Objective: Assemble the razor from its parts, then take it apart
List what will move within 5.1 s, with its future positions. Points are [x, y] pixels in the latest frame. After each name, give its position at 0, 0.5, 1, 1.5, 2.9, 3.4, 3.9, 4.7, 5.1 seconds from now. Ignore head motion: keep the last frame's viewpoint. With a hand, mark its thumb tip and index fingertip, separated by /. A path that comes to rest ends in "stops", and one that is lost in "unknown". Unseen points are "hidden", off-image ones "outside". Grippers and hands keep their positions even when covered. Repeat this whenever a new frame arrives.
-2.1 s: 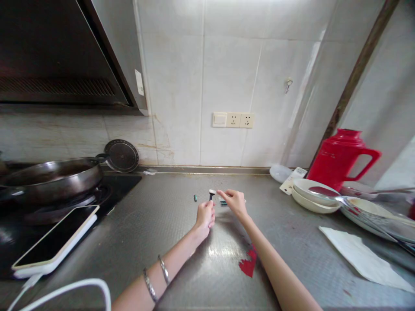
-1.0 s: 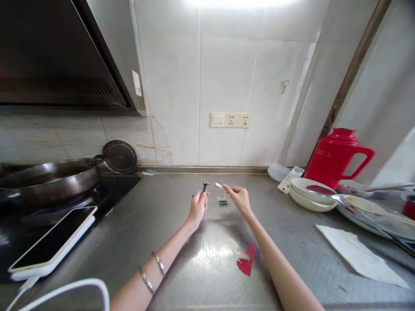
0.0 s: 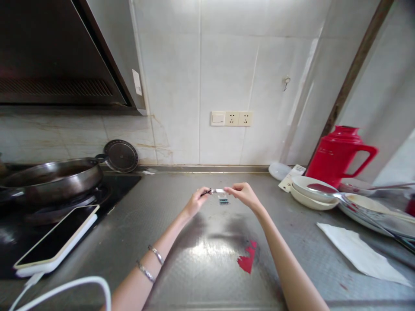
white toothbrush: [232, 193] [217, 203] [210, 210] [208, 214] [219, 215] stops
left hand: [210, 195]/[212, 195] [207, 191]/[209, 194] [208, 192]/[208, 194] [207, 192]/[208, 195] [202, 189]/[204, 193] [204, 191]/[205, 195] [205, 192]/[206, 196] stops
right hand: [227, 189]/[232, 198] [214, 188]/[212, 192] [208, 197]/[207, 205] [209, 198]/[208, 207] [218, 204]/[219, 207] [216, 205]/[218, 208] [226, 189]/[226, 193] [223, 199]/[222, 201] [223, 199]/[222, 202]

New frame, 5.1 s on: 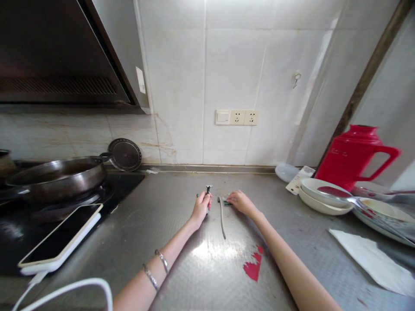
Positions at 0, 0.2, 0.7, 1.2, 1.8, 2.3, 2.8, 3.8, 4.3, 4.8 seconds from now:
green razor cartridge: [227, 200] [227, 201] [228, 190] [221, 192] [215, 188] [215, 188] [215, 189] [215, 190] [216, 187] [205, 183]
left hand: [211, 194]/[211, 198] [210, 194]/[211, 198] [210, 194]/[211, 198] [211, 194]/[212, 195] [221, 203]/[214, 202] [221, 203]/[214, 203] [221, 203]/[214, 203] [220, 203]/[214, 203] [215, 199]/[214, 196] [209, 194]/[209, 190]
right hand: [228, 200]/[227, 203] [229, 199]/[227, 202] [231, 191]/[228, 194] [225, 195]/[222, 193] [221, 190]/[218, 189] [221, 189]/[217, 189] [221, 189]/[217, 189] [222, 190]/[217, 191] [224, 186]/[218, 187] [216, 195]/[216, 202]

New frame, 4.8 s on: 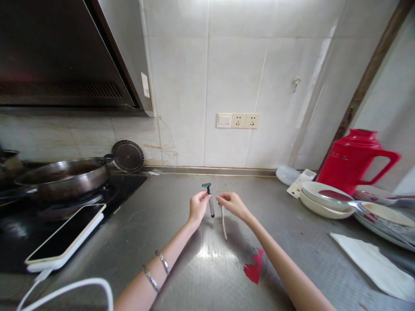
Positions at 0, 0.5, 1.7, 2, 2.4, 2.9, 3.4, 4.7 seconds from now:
black and silver razor handle: [211, 204] [214, 207] [213, 213] stops
green razor cartridge: [199, 198] [199, 198] [199, 198] [199, 198] [199, 198] [197, 197] [210, 195] [218, 198]
green razor cartridge: [206, 185] [211, 191] [212, 199] stops
left hand: [211, 196]/[211, 192] [209, 196]/[209, 195] [202, 196]/[203, 195] [209, 205]/[210, 207] [199, 201]/[198, 198] [200, 202]/[200, 197] [210, 201]/[209, 193] [217, 200]/[217, 200]
right hand: [217, 197]/[217, 204] [213, 208]/[219, 217] [222, 200]/[225, 210] [232, 197]/[234, 207] [233, 198]/[235, 206] [234, 198]/[237, 207] [230, 195]/[231, 204] [222, 201]/[221, 196]

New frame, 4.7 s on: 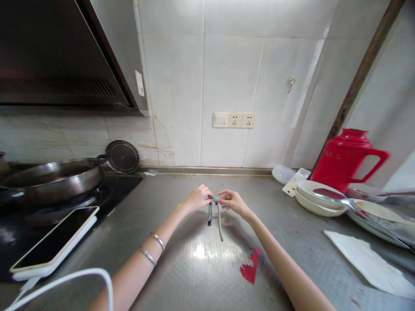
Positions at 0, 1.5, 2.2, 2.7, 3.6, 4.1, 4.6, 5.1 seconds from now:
black and silver razor handle: [210, 213] [210, 213] [210, 213] [211, 211] [229, 199] [267, 214] [270, 216] [270, 216]
white toothbrush: [219, 220] [219, 220] [219, 220] [219, 220] [219, 220] [220, 220] [221, 214] [231, 215]
green razor cartridge: [215, 199] [225, 203] stops
green razor cartridge: [208, 199] [208, 199] [208, 199] [209, 199] [226, 183] [258, 199] stops
left hand: [213, 201]/[214, 200] [212, 198]/[211, 195] [211, 207]/[207, 210] [211, 213]/[209, 215] [222, 205]/[218, 209] [221, 220]/[216, 222] [221, 216]/[218, 219] [235, 220]/[230, 222]
right hand: [219, 201]/[218, 196] [229, 202]/[228, 203] [230, 198]/[230, 201] [229, 196]/[230, 202] [230, 195]/[229, 197] [263, 206]/[266, 211] [255, 204]/[255, 208] [231, 210]/[231, 214]

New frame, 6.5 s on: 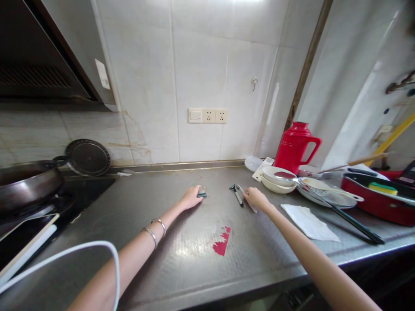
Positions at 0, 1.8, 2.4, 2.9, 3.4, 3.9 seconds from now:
green razor cartridge: [202, 194] [249, 192] stops
dark green razor cartridge: [202, 196] [251, 195] stops
left hand: [203, 198]/[203, 189] [184, 199]/[184, 196] [172, 191]/[173, 195] [172, 195]/[172, 200] stops
right hand: [245, 194]/[245, 196] [256, 196]/[251, 186] [225, 183]/[230, 190] [203, 198]/[207, 204] stops

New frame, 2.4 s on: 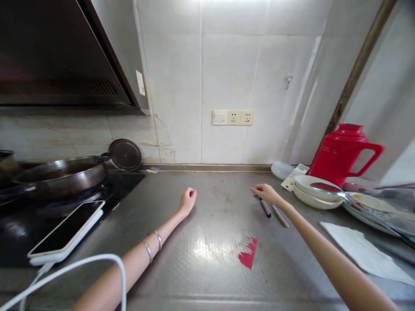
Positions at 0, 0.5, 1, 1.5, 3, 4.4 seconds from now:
black and silver razor handle: [265, 207] [265, 207] [265, 207] [265, 207] [262, 203] [205, 198]
green razor cartridge: [258, 195] [258, 195] [258, 195] [258, 195] [255, 189] [203, 187]
left hand: [196, 192]/[196, 196] [195, 196]/[195, 200] [196, 196]/[196, 201] [195, 196]/[195, 201] [196, 194]/[195, 200] [207, 204]/[203, 210]
right hand: [251, 189]/[257, 197] [226, 202]/[230, 209] [227, 203]/[230, 209] [228, 203]/[230, 210] [258, 198]/[260, 199] [227, 189]/[224, 195]

